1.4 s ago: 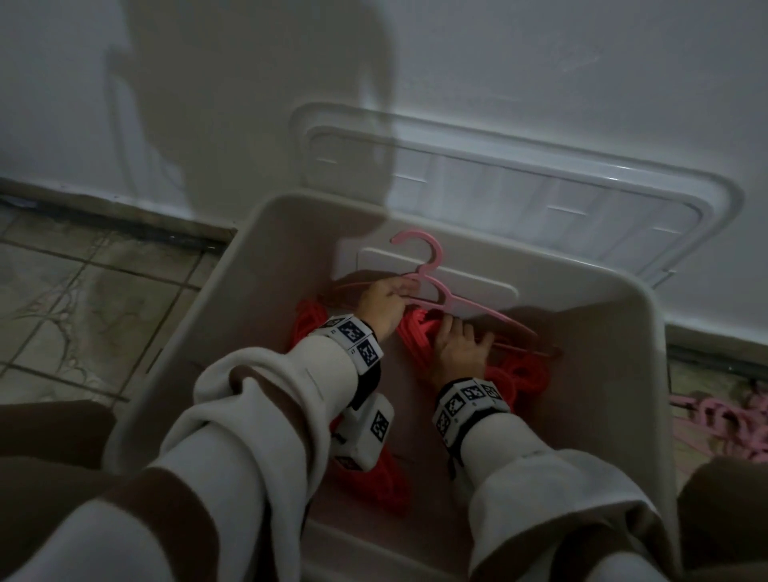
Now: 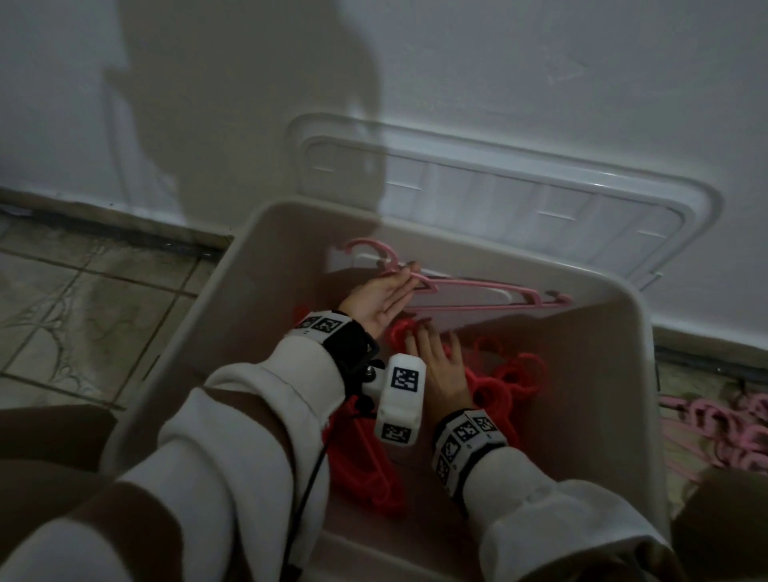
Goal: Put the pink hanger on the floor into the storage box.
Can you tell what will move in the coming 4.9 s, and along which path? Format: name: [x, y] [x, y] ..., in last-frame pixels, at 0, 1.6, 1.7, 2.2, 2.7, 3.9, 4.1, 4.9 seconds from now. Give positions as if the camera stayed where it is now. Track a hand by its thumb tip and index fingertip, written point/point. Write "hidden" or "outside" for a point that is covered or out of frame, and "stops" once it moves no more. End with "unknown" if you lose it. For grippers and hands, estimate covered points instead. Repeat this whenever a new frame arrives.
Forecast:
pink plastic hanger: [438, 292] [387, 391] [388, 396] [394, 424] [380, 428] stops
left hand: [411, 275]/[421, 265] [366, 339]/[364, 321] [368, 325]/[373, 303] [357, 325]/[372, 327] [405, 303]/[422, 315] outside outside outside
right hand: [408, 385]/[412, 345] [413, 380]/[419, 320] [398, 378]/[410, 324] [419, 431]/[382, 415] [488, 401]/[469, 337] outside outside outside

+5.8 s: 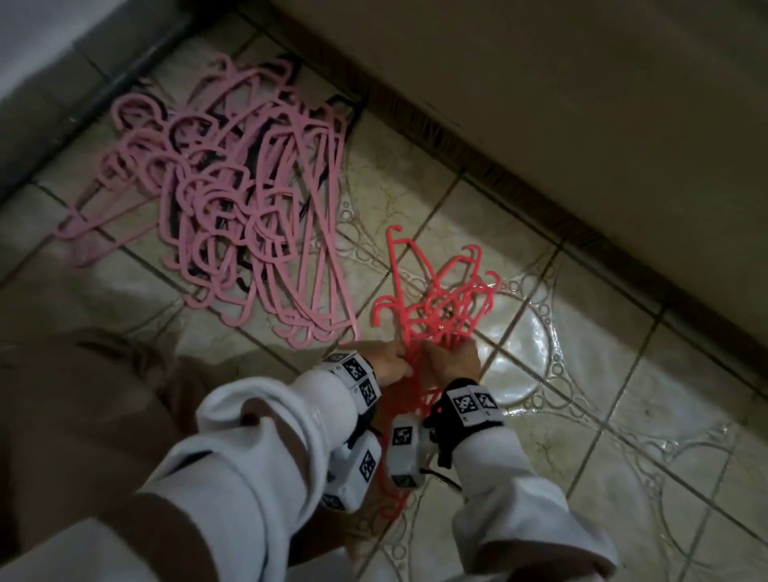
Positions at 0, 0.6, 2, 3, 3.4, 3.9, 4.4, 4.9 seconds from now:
bunch of red hangers: [428, 330] [224, 115] outside outside outside outside outside hidden
left hand: [410, 372]/[405, 364] [244, 192]/[239, 195] outside outside outside outside outside unknown
right hand: [418, 337]/[432, 339] [231, 142]/[228, 119] outside outside outside outside outside outside

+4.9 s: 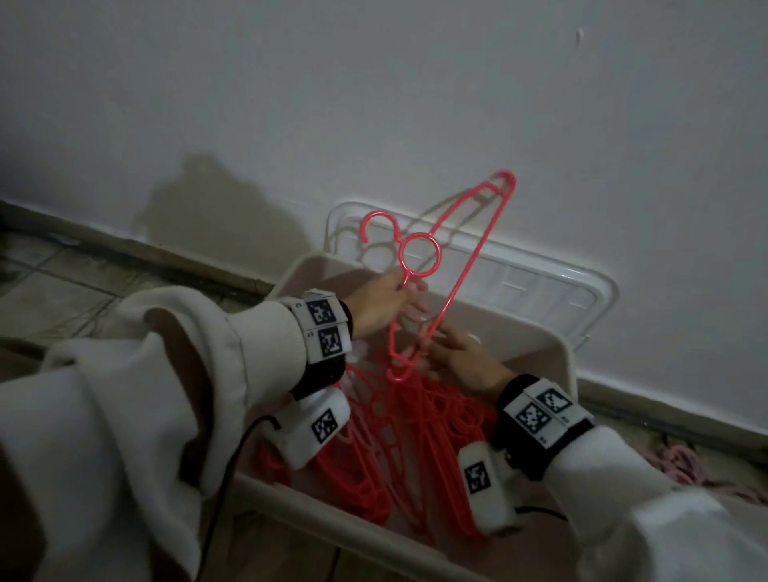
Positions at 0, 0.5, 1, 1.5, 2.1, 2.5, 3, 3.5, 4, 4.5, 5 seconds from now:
bunch of red hangers: [438, 270] [398, 298] [380, 312] [394, 300] [400, 318] [397, 293] [349, 315] [350, 306] [345, 278] [341, 266] [393, 279]
red plastic hanger: hidden hidden hidden [426, 390] [433, 332] [405, 316] hidden hidden hidden hidden hidden
red plastic hanger: hidden hidden hidden hidden hidden hidden hidden [427, 379] [421, 371] [453, 308] [414, 276]
left hand: [414, 285]/[421, 291] [372, 296]/[394, 284] [352, 307]/[372, 311] [361, 295]/[382, 294] [375, 316]/[392, 319] [399, 289]/[395, 298] [337, 297]/[328, 318] [338, 285]/[336, 303] [337, 257]/[338, 269] [329, 257]/[332, 261] [409, 289]/[403, 278]
right hand: [419, 347]/[410, 329] [423, 368]/[413, 343] [416, 371]/[410, 365] [439, 340]/[447, 346] [504, 298]/[505, 324] [473, 290]/[486, 289] [416, 393]/[426, 364] [457, 359]/[455, 352] [499, 377]/[492, 367] [491, 359]/[487, 358] [360, 367]/[366, 349]

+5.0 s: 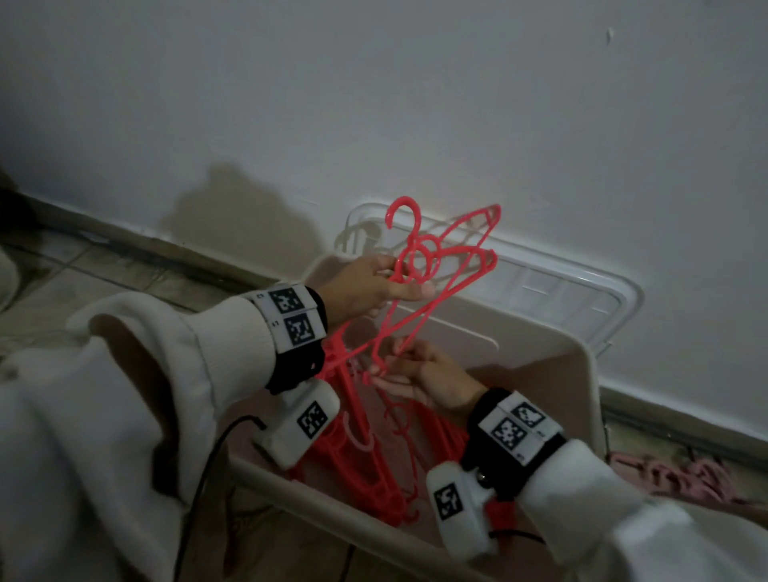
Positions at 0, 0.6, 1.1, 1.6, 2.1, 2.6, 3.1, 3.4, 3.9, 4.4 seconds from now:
bunch of red hangers: [414, 278] [384, 291] [369, 304] [374, 306] [376, 311] [376, 303] [363, 277] [377, 322] [380, 347] [351, 321]
red plastic hanger: hidden hidden hidden hidden hidden [429, 402] [436, 401] [417, 390] [399, 387] [425, 397]
left hand: [430, 289]/[424, 278] [382, 279]/[382, 279] [367, 286]/[361, 289] [371, 289]/[367, 293] [374, 294]/[368, 298] [372, 288]/[374, 288] [354, 260]/[359, 264] [370, 304]/[375, 311] [372, 331]/[376, 344] [354, 307]/[356, 312]
right hand: [379, 366]/[385, 349] [414, 387]/[413, 377] [398, 404]/[395, 390] [411, 374]/[409, 369] [419, 382]/[423, 369] [424, 375]/[433, 369] [457, 381]/[470, 380] [429, 354]/[447, 362] [412, 351]/[422, 356] [453, 370]/[452, 382]

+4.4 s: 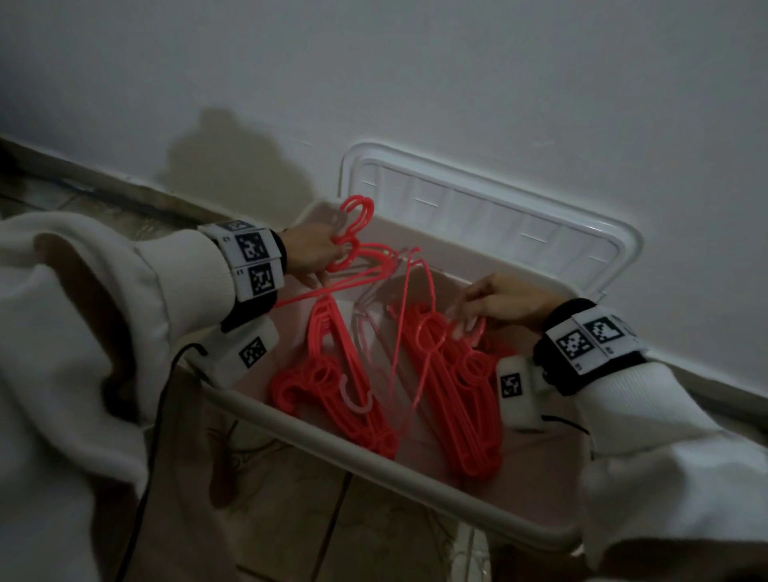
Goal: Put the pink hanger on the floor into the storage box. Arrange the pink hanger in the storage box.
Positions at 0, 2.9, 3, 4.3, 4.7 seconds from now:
bunch of red hangers: [344, 264] [447, 366] [448, 363] [458, 393] [458, 393]
bunch of pink hangers: hidden [684, 431] [684, 431] [684, 431] [729, 549]
left hand: [348, 249]/[350, 256] [442, 366]/[437, 371] [434, 358]/[430, 362] [721, 490]/[725, 505] [663, 535]/[627, 474]

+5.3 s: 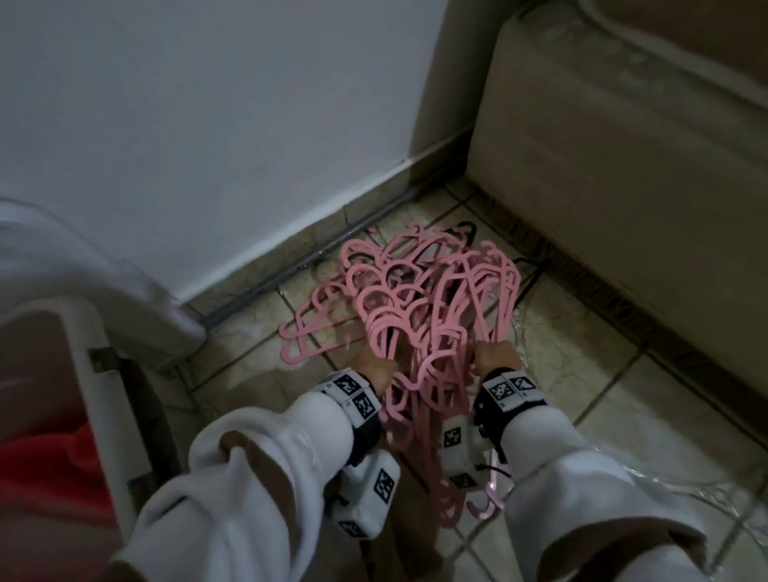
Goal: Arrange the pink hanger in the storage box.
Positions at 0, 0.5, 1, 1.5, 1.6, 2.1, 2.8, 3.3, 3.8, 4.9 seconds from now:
bunch of pink hangers: [432, 324] [419, 329] [225, 227] outside outside outside outside outside outside outside
left hand: [395, 359]/[403, 359] [367, 336]/[381, 336] [99, 291]/[110, 278] unknown
right hand: [472, 342]/[479, 353] [434, 319]/[440, 335] [311, 197]/[300, 213] unknown

